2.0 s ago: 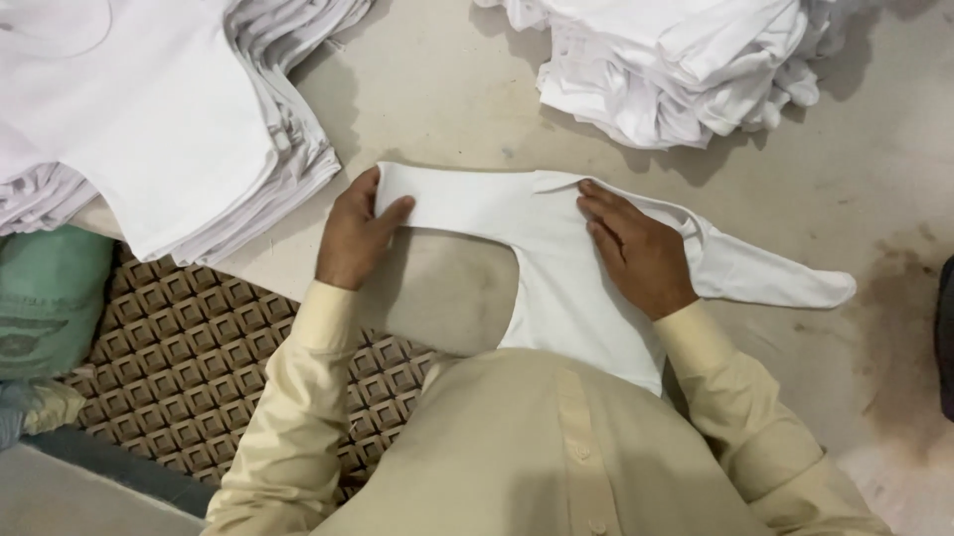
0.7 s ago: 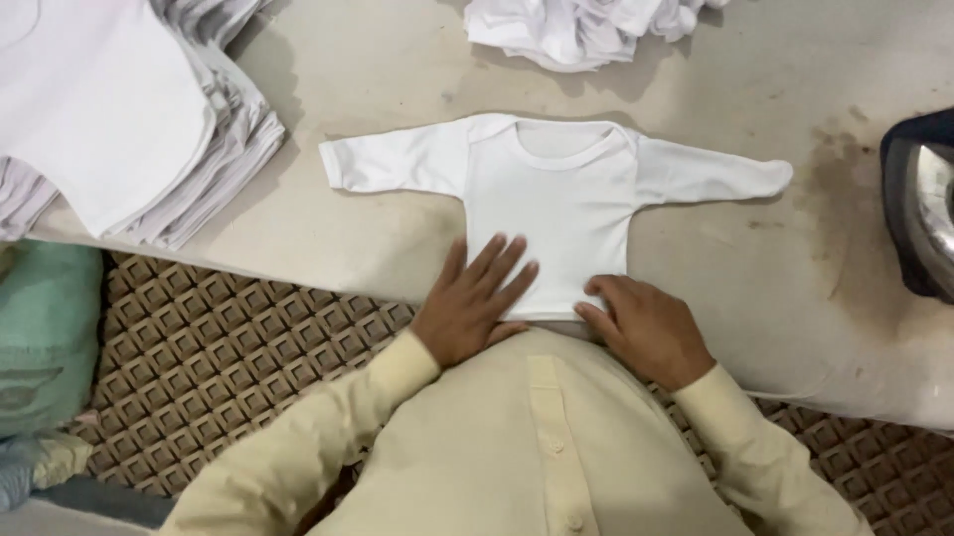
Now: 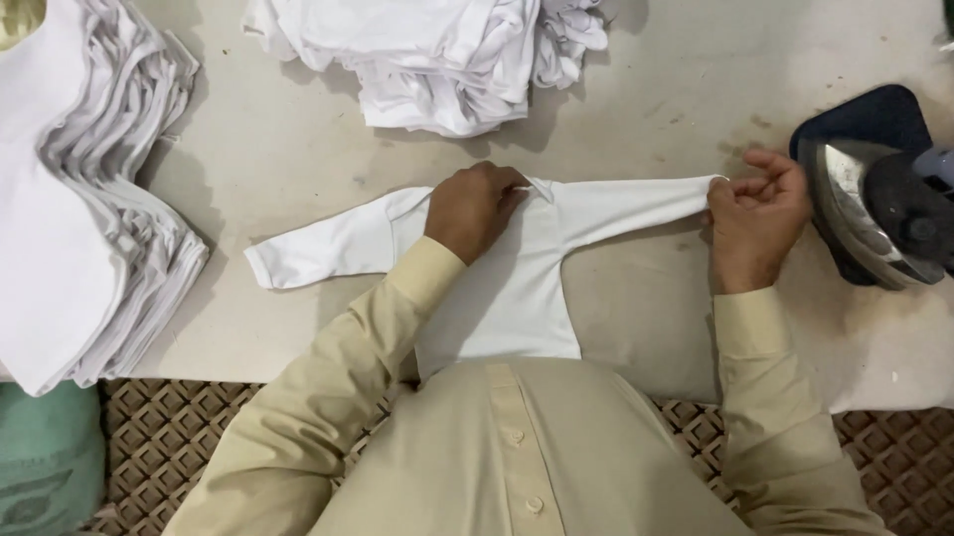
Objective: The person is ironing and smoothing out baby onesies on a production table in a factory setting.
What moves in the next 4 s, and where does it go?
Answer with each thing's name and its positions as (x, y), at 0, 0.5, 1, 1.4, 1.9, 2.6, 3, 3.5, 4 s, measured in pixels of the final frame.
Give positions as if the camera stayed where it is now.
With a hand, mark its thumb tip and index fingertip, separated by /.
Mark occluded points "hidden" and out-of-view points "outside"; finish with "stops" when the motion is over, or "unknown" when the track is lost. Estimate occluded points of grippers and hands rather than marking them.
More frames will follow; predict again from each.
white long-sleeved baby shirt: (504, 271) (498, 270) (501, 266) (480, 261) (474, 268) (474, 268) (484, 269) (470, 287) (485, 293)
steam iron: (882, 208) (882, 208) (882, 208) (882, 208) (882, 208) (792, 217) (572, 225) (517, 204) (415, 241)
left hand: (514, 191)/(518, 190) (519, 182)/(510, 203) (512, 188)/(512, 181) (555, 223)/(559, 178) (580, 242)/(553, 172) (576, 248)/(550, 174) (577, 352)/(566, 351) (315, 279)/(290, 261) (266, 272)/(255, 241)
right hand: (717, 182)/(745, 161) (680, 209)/(691, 180) (698, 207)/(698, 183) (693, 205)/(694, 185) (641, 218)/(685, 173) (811, 227)/(834, 188) (544, 199)/(586, 179) (506, 183)/(533, 154) (403, 245)/(413, 208)

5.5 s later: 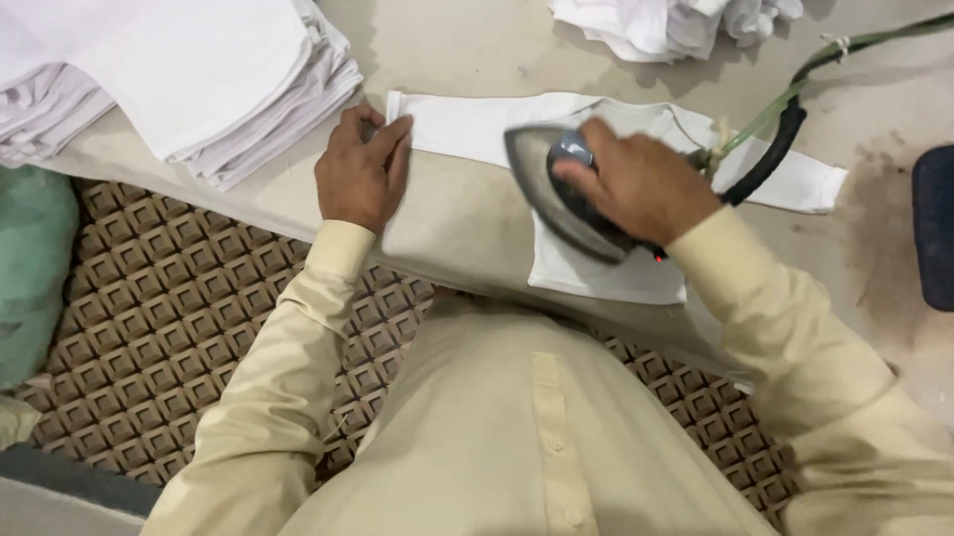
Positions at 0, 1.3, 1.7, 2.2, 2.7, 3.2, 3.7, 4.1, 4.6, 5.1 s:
white long-sleeved baby shirt: (611, 208) (596, 202) (397, 202) outside outside stops
white long-sleeved baby shirt: hidden hidden hidden hidden hidden outside outside (609, 162) (580, 230) (699, 142)
steam iron: (578, 191) outside stops
left hand: (406, 139)/(408, 122) (403, 99)/(374, 93) outside outside (224, 134)/(184, 86) (512, 206)/(521, 186) outside (532, 205)/(536, 190) (483, 272)/(477, 275) (503, 151)/(534, 102)
right hand: (560, 170)/(587, 156) (890, 161)/(953, 111) (663, 127)/(658, 114) outside (474, 171)/(459, 127) outside outside (669, 232)/(663, 211) (684, 296)/(682, 263) (868, 221)/(846, 199)

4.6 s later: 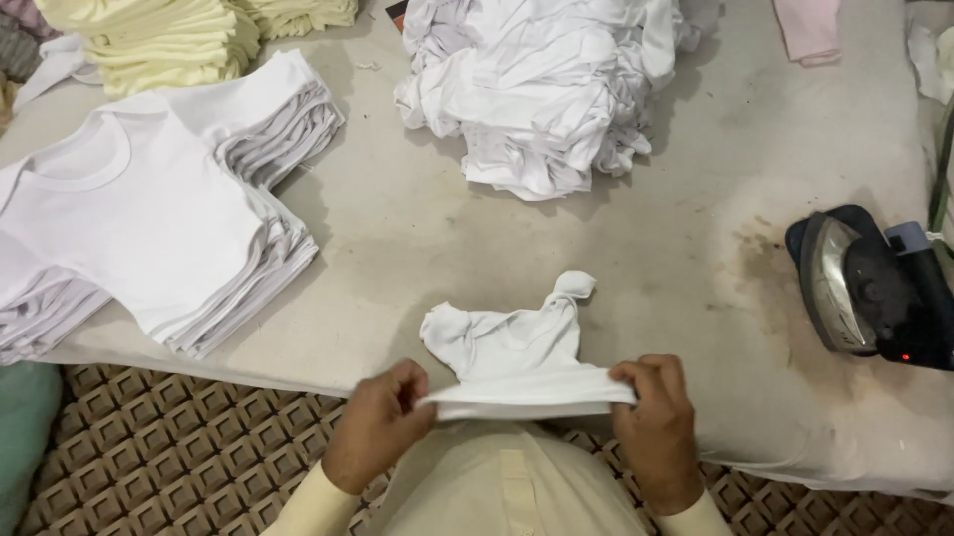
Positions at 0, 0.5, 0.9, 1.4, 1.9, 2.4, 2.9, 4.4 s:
white long-sleeved baby shirt: (514, 357) (570, 287) (577, 252) (543, 309) (540, 309) (524, 312) stops
left hand: (439, 408)/(434, 411) (430, 311)/(445, 275) (441, 256)/(452, 227) (470, 390)/(475, 369) (391, 249)/(380, 252) (375, 265)/(367, 269) (384, 261)/(372, 268) (402, 267)/(383, 266)
right hand: (622, 398)/(611, 370) (717, 324)/(698, 308) (751, 275)/(700, 253) (626, 395)/(607, 379) (695, 237)/(695, 213) (498, 251)/(493, 230) (504, 246)/(500, 230) (509, 255)/(511, 254)

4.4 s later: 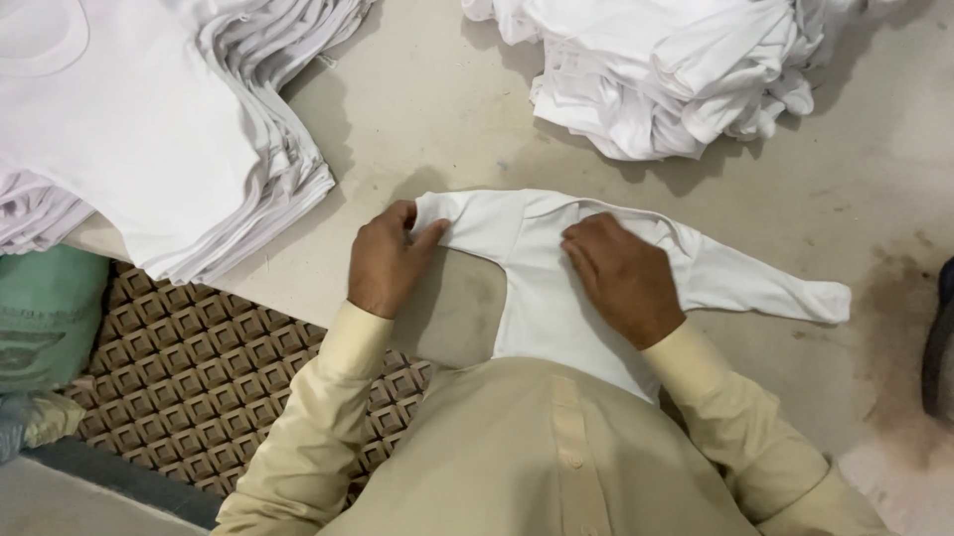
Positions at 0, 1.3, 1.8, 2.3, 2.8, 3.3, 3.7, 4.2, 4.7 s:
white long-sleeved baby shirt: (569, 305) (585, 303) (584, 308) (603, 313) (607, 299) (598, 285) (589, 294) (589, 294) (579, 293)
steam iron: (941, 350) (941, 350) (941, 350) (941, 350) (941, 350) (941, 350) (941, 350) outside (720, 292)
left hand: (438, 222)/(416, 210) (446, 214)/(427, 183) (559, 382)/(563, 319) (637, 242)/(644, 227) (642, 218)/(649, 209) (702, 285)/(703, 228) (702, 299)/(692, 224) (697, 300)/(694, 225) (663, 417)/(652, 391)
right hand: (572, 236)/(574, 230) (487, 382)/(506, 366) (587, 402)/(595, 381) (864, 291)/(924, 272) (836, 279)/(864, 262) (827, 293)/(847, 268) (763, 289)/(833, 255) outside (716, 276)/(731, 244)

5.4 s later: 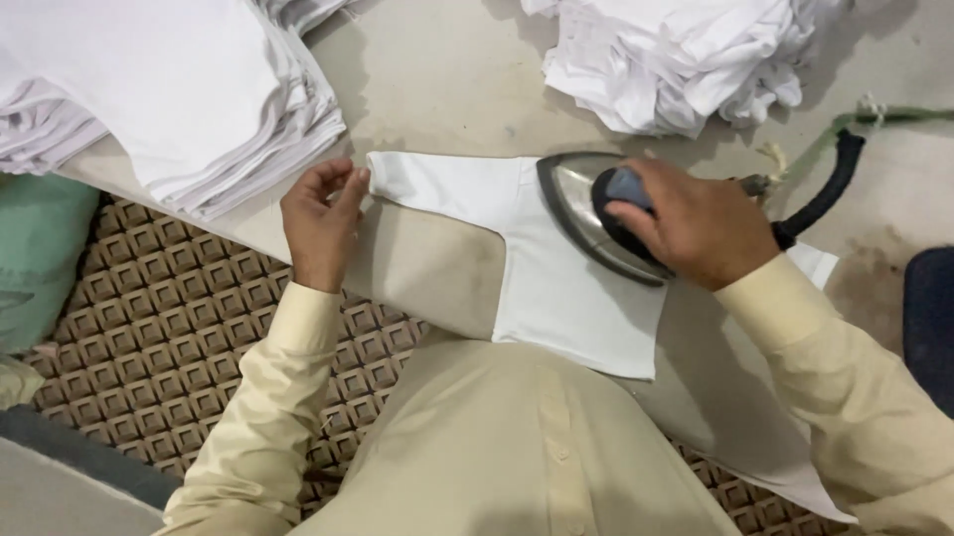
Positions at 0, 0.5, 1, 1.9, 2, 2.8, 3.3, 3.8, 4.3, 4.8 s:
white long-sleeved baby shirt: (578, 280) (572, 278) (581, 273) (581, 273) (581, 273) (581, 273) (373, 260) (143, 21) (120, 30) (120, 30)
steam iron: (611, 216) (491, 194) (394, 205) (556, 349) (581, 357) outside stops
left hand: (370, 176)/(354, 165) (365, 194)/(359, 161) (305, 189)/(299, 172) (377, 195)/(333, 173) (377, 195)/(332, 171) (379, 170)/(329, 162) outside outside (31, 125)/outside (221, 273)/(188, 236)
right hand: (621, 205)/(636, 162) (473, 204)/(470, 163) (364, 181)/(389, 156) (542, 369)/(549, 333) (573, 374)/(590, 342) outside (647, 220)/(651, 205) unknown

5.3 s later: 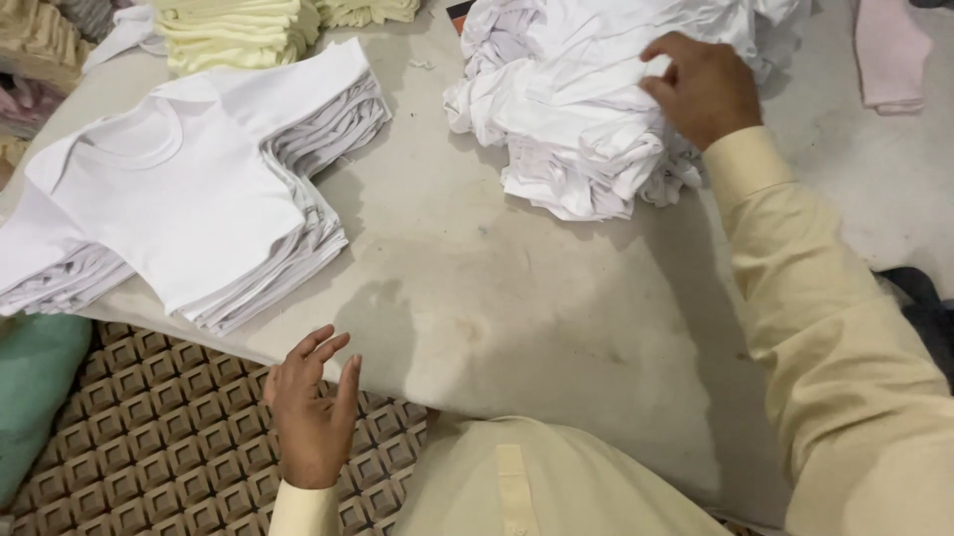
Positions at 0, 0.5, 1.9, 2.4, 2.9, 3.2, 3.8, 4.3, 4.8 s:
white long-sleeved baby shirt: (619, 60) (620, 46) (558, 377) (577, 354) (571, 321) (568, 325) (560, 319) (555, 318) (546, 322)
left hand: (354, 360)/(346, 339) (467, 309)/(459, 280) (347, 296)/(315, 287) (449, 289)/(482, 272) (491, 395)/(501, 369) (480, 302)/(490, 285) (426, 275)/(412, 263) (417, 259)/(405, 251) (398, 285)/(369, 262)
right hand: (644, 85)/(648, 73) (621, 112)/(634, 102) (781, 399)/(781, 349) (715, 363)/(693, 338) (635, 418)/(627, 390) (660, 315)/(657, 306) (576, 291)/(566, 278) (543, 243)/(550, 251) (538, 269)/(521, 258)

